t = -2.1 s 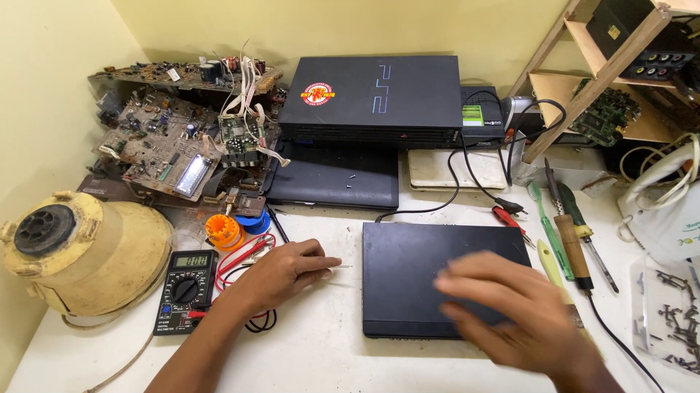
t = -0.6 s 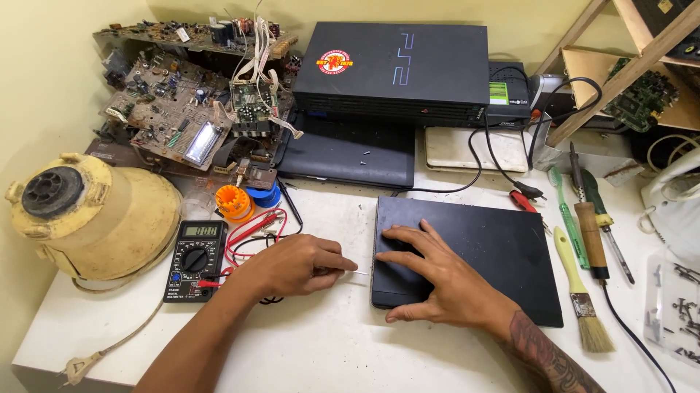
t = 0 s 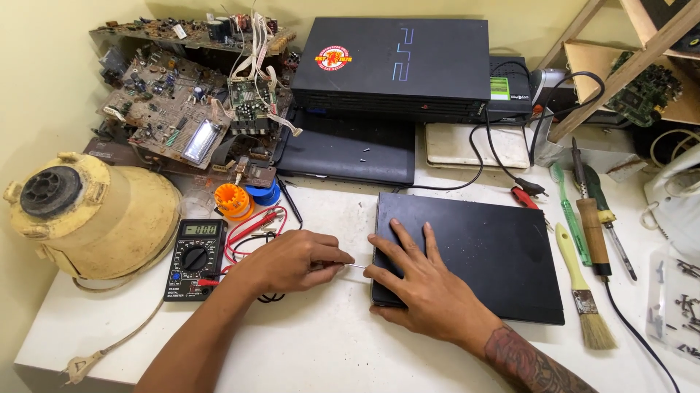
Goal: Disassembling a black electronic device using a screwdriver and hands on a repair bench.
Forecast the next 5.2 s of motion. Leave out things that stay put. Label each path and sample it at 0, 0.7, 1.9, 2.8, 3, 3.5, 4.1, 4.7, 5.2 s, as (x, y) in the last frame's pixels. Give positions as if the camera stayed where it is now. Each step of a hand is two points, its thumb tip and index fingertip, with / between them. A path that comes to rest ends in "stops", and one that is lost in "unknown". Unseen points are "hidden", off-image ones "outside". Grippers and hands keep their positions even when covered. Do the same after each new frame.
black device top cover: (465, 251) (478, 237) (476, 240) (476, 241) (475, 242) (469, 250) stops
black device base with circuit boards: (465, 271) (469, 257) (469, 259) (469, 260) (469, 261) (467, 269) stops
small screwdriver with red collar: (339, 264) (364, 255) (359, 253) (357, 252) (356, 254) (354, 260) (344, 259) (344, 261) (343, 255)
left hand: (340, 267)/(353, 265) (359, 260)/(377, 249) (354, 255)/(369, 246) (354, 254)/(368, 246) (354, 252)/(365, 247) (352, 263)/(355, 257) (345, 265)/(352, 259) (355, 266)/(359, 261) (348, 259)/(354, 251)
right hand: (373, 310)/(370, 275) (389, 292)/(392, 251) (384, 296)/(387, 250) (383, 296)/(386, 253) (381, 296)/(384, 255) (372, 297)/(372, 261) (374, 298)/(374, 265) stops

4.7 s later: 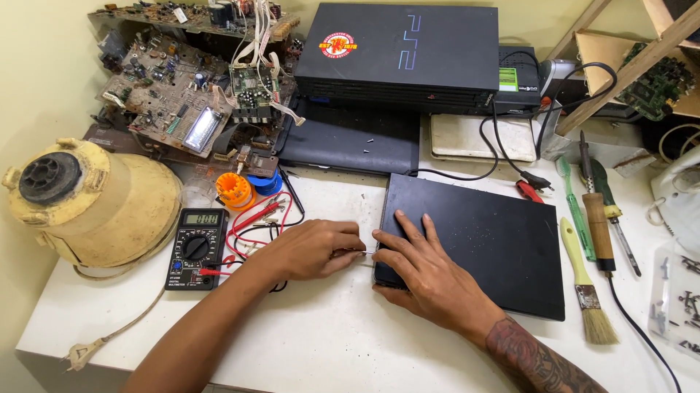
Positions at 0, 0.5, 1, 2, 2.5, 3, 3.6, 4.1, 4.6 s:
small screwdriver with red collar: (346, 252) (345, 246) (354, 250) (333, 243) (333, 244) (333, 248) (331, 250) (332, 245) (333, 244)
left hand: (357, 257)/(361, 253) (350, 250)/(356, 242) (347, 249)/(363, 245) (328, 242)/(331, 242) (325, 245)/(335, 244) (330, 250)/(340, 248) (329, 240)/(341, 239) (332, 254)/(339, 242) (330, 256)/(334, 241)

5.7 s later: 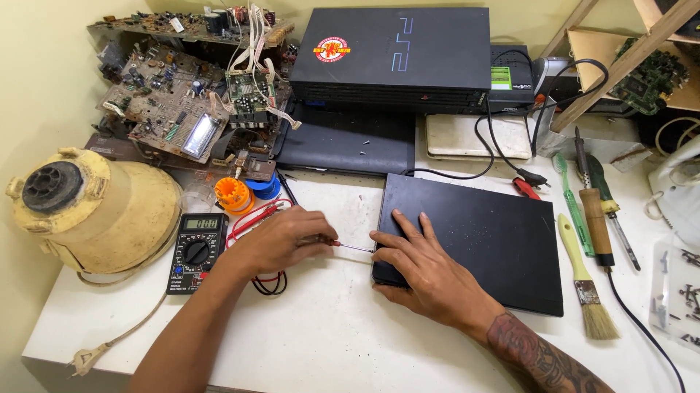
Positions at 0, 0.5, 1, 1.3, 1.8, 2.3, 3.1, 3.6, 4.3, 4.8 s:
small screwdriver with red collar: (330, 242) (331, 244) (331, 244) (324, 242) (323, 235) (322, 227) stops
small silver screw: hidden hidden hidden (362, 248) (360, 246) (359, 244) (359, 224) (369, 216) hidden hidden
left hand: (329, 250)/(333, 244) (330, 249)/(336, 246) (330, 248)/(335, 244) (324, 246)/(324, 244) (358, 253)/(363, 233) (355, 237)/(362, 228) (356, 228)/(357, 225) (365, 216)/(370, 209) (361, 196)/(368, 191) (354, 142)/(360, 137)

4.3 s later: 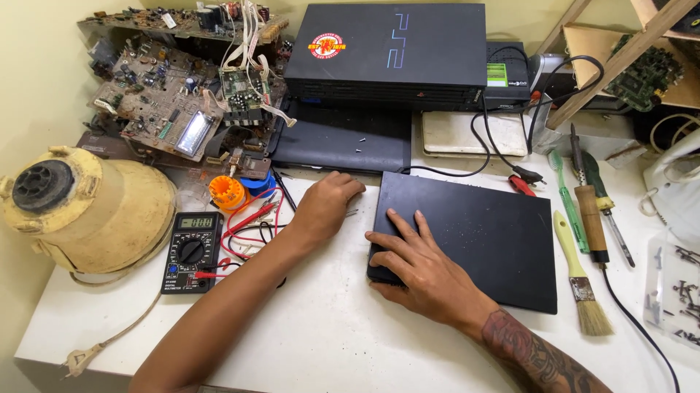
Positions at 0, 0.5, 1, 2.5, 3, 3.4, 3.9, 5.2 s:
black device top cover: (465, 238) (465, 238) (465, 238) (414, 234) (417, 235) stops
black device base with circuit boards: (463, 257) (463, 257) (463, 257) (414, 254) (416, 256) stops
small silver screw: (362, 193) hidden hidden (357, 133) stops
left hand: (356, 195)/(364, 189) (349, 140)/(355, 136) (345, 138)/(360, 129) (351, 216)/(345, 184) (346, 206)/(340, 180) (349, 208)/(340, 182) (349, 204)/(345, 181) (351, 203)/(338, 187)
right hand: (371, 284)/(376, 265) (371, 286)/(377, 267) (370, 285)/(377, 266) (467, 202)/(478, 193) (494, 193)/(491, 185) (485, 200)/(490, 184) (494, 202)/(494, 200) (473, 207)/(500, 220)

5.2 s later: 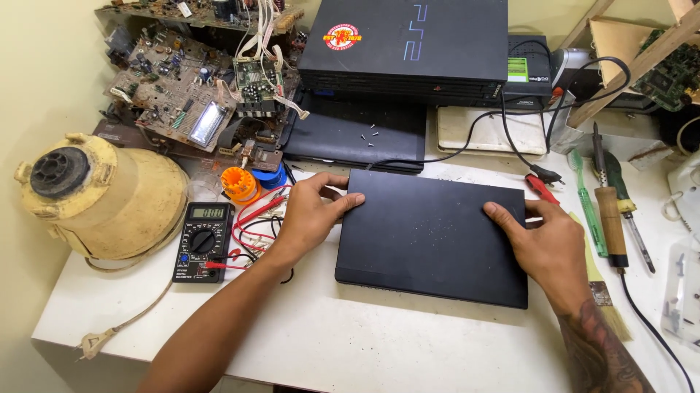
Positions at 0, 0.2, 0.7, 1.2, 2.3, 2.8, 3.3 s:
black device top cover: (434, 233) (434, 230) (434, 231) (432, 235) (441, 218) (444, 208) (446, 119)
black device base with circuit boards: (433, 253) (433, 251) (432, 252) (431, 255) (431, 281) stops
left hand: (363, 198)/(351, 181) (362, 198)/(349, 177) (360, 195)/(347, 176) (352, 186)/(352, 177) (367, 191)/(346, 148) (346, 169)/(339, 146) (330, 94)/(339, 108)
right hand: (489, 206)/(517, 220) (497, 204)/(518, 213) (504, 198)/(521, 205) (511, 193)/(505, 199) (518, 198)/(525, 173) (578, 182)/(550, 160) (537, 155)/(568, 87)

